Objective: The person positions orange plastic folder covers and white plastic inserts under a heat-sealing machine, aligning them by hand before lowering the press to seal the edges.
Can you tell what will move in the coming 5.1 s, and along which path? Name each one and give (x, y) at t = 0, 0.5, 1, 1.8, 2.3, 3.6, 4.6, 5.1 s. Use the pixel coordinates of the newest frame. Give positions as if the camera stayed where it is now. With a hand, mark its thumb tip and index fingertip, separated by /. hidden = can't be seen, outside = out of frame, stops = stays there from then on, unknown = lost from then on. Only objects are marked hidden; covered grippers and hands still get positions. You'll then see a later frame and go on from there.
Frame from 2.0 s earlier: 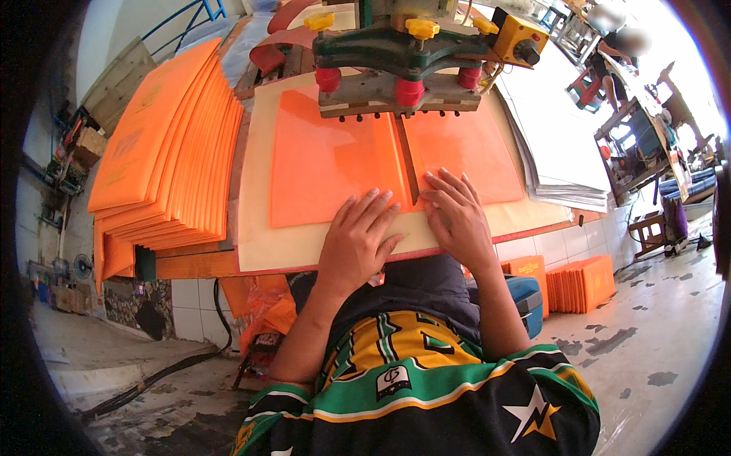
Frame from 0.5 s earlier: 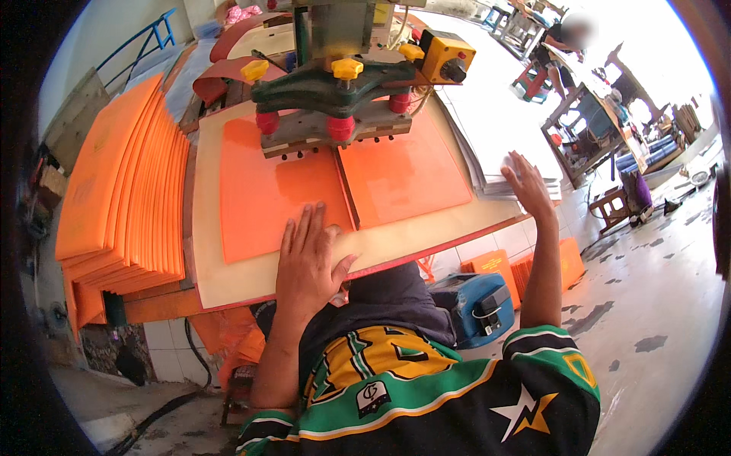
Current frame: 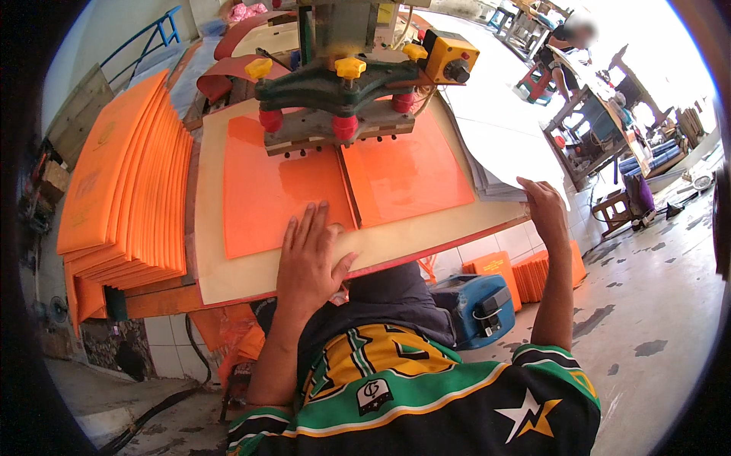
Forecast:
white plastic insert sheet: (505, 139) (483, 168) (470, 183) (442, 197) (444, 198) (372, 221) (343, 188) (343, 179)
open orange folder cover: (345, 179) (349, 238) stops
left hand: (351, 254)/(335, 230) (355, 261)/(345, 240) (427, 318)/(433, 294) (421, 320)/(424, 293) (411, 300)/(422, 281) (248, 272)/(247, 248) (235, 234)/(219, 203) (236, 209)/(225, 194)
right hand: (527, 191)/(520, 179) (465, 230)/(450, 212) (431, 261)/(402, 241) (386, 272)/(362, 246) (379, 291)/(365, 256) (484, 206)/(497, 209) (459, 191)/(460, 168) (457, 173)/(453, 167)

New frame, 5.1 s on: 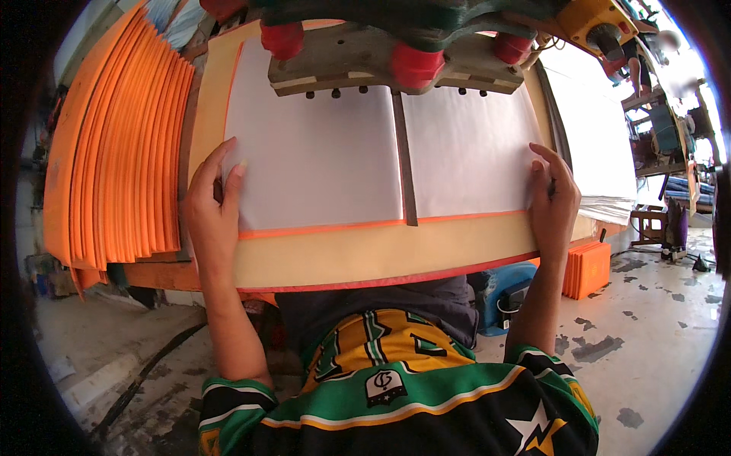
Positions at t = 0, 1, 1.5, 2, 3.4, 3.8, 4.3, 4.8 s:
white plastic insert sheet: (395, 148) (398, 135) (399, 137) (398, 133) (369, 128) (364, 136) (377, 141) (371, 141)
left hand: (241, 165)/(229, 142) (245, 164)/(238, 144) (242, 164)/(237, 144) (243, 161)/(237, 142) (262, 227)/(257, 191) (264, 245)/(258, 209) (260, 247)/(257, 211) (252, 239)/(249, 206)
right hand: (540, 162)/(535, 151) (552, 164)/(544, 150) (552, 167)/(544, 149) (553, 164)/(544, 146) (562, 191)/(555, 173) (567, 203)/(564, 193) (576, 209)/(575, 204) (573, 208)/(573, 208)

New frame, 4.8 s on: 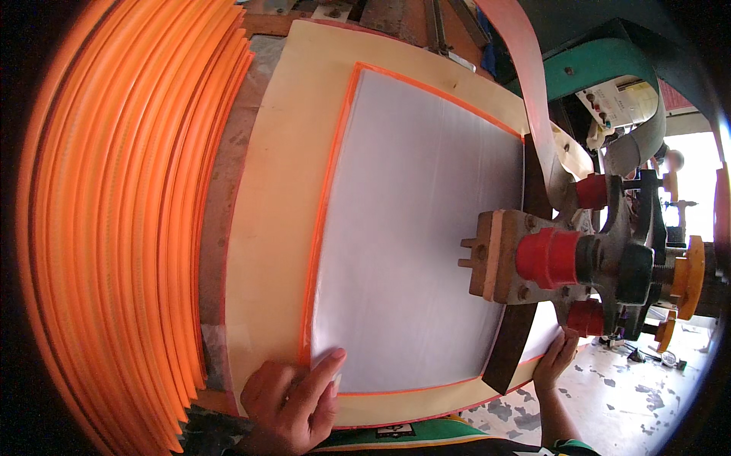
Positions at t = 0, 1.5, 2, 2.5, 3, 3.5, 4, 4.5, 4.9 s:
white plastic insert sheet: (434, 251) (462, 285) (491, 309) (490, 303) (492, 295) (491, 298) (495, 304) (490, 306) (503, 320)
left hand: (324, 378)/(334, 354) (314, 362)/(321, 331) (306, 346)/(311, 320) (284, 333)/(283, 301) (281, 334)/(277, 300) (283, 334)/(283, 302) (294, 338)/(294, 308) (302, 343)/(303, 314) (388, 368)/(403, 347)
right hand: (562, 336)/(561, 334) (561, 331)/(560, 317) (556, 325)/(555, 311) (551, 327)/(555, 312) (550, 326)/(553, 313) (548, 328)/(552, 314) (552, 325)/(555, 310) (556, 324)/(557, 308) (542, 335)/(546, 324)

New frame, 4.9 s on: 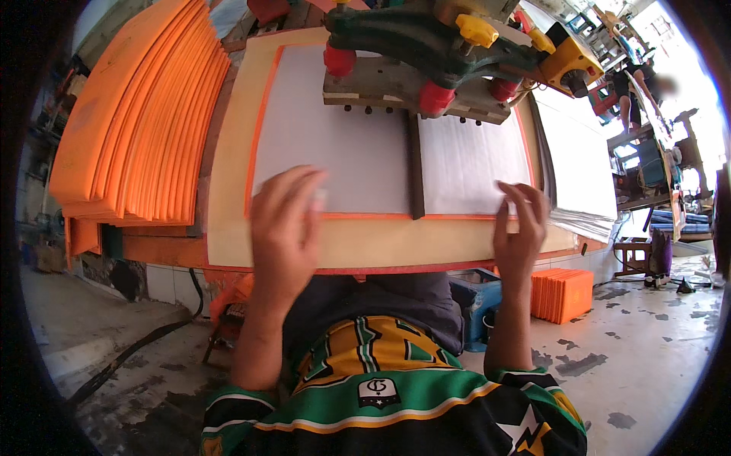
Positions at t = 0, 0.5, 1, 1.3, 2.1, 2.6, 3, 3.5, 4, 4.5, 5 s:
left hand: (313, 199)/(315, 171) (392, 210)/(400, 188) (393, 213)/(401, 188) (392, 210)/(402, 187) (291, 219)/(291, 200) (254, 211)/(255, 203) stops
right hand: (507, 202)/(502, 184) (447, 210)/(435, 191) (452, 212)/(440, 190) (453, 212)/(439, 190) (530, 216)/(524, 209) (532, 217)/(528, 209) stops

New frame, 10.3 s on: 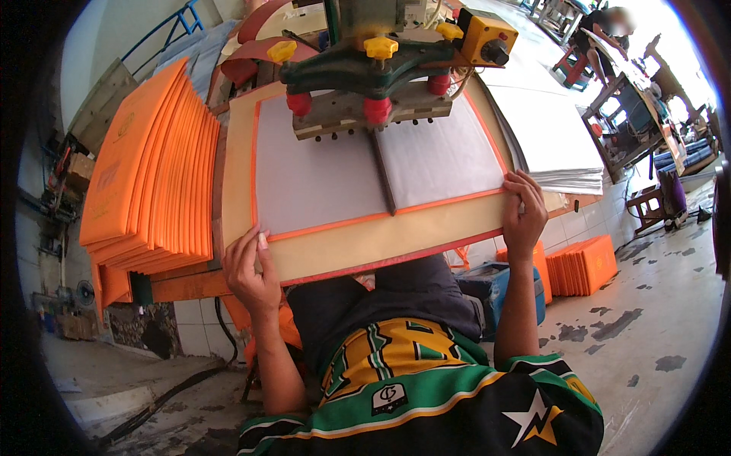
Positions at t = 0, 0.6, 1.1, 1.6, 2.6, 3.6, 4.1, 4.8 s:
left hand: (261, 239)/(264, 233) (261, 237)/(263, 231) (261, 237)/(264, 232) (261, 237)/(263, 230) (263, 239)/(261, 230) (373, 205)/(370, 178) (374, 210)/(369, 175) (379, 213)/(373, 177)
right hand: (515, 190)/(508, 185) (516, 189)/(508, 184) (516, 190)/(507, 184) (516, 190)/(508, 184) (514, 189)/(509, 182) (421, 185)/(411, 172) (420, 191)/(401, 169) (424, 193)/(402, 171)

